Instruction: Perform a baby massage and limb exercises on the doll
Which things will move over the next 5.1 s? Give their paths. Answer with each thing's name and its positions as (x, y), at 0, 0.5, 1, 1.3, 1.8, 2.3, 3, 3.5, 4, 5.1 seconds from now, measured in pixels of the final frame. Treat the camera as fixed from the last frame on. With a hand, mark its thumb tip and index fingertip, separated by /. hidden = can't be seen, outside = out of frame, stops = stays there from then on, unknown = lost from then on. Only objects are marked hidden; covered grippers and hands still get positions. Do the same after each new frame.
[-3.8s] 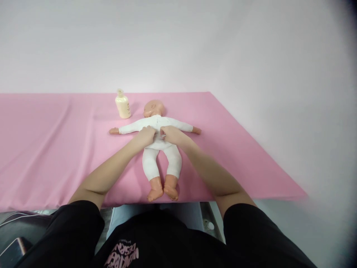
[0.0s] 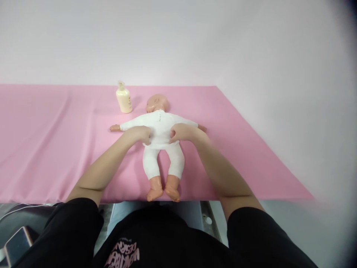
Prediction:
left hand: (147, 144)/(146, 142) (144, 136)/(149, 130) (144, 127)/(148, 128) (146, 127)/(149, 124) unknown
right hand: (170, 143)/(173, 140) (175, 134)/(170, 130) (173, 125)/(168, 125) (171, 128)/(169, 126) unknown

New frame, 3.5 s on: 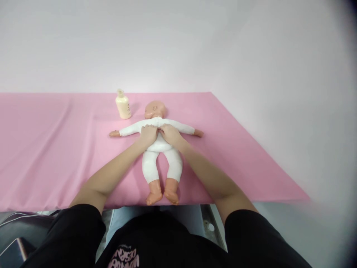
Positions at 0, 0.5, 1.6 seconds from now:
left hand: (157, 130)/(156, 131) (157, 126)/(156, 124) (145, 129)/(143, 130)
right hand: (161, 129)/(159, 130) (160, 126)/(159, 123) (171, 127)/(170, 129)

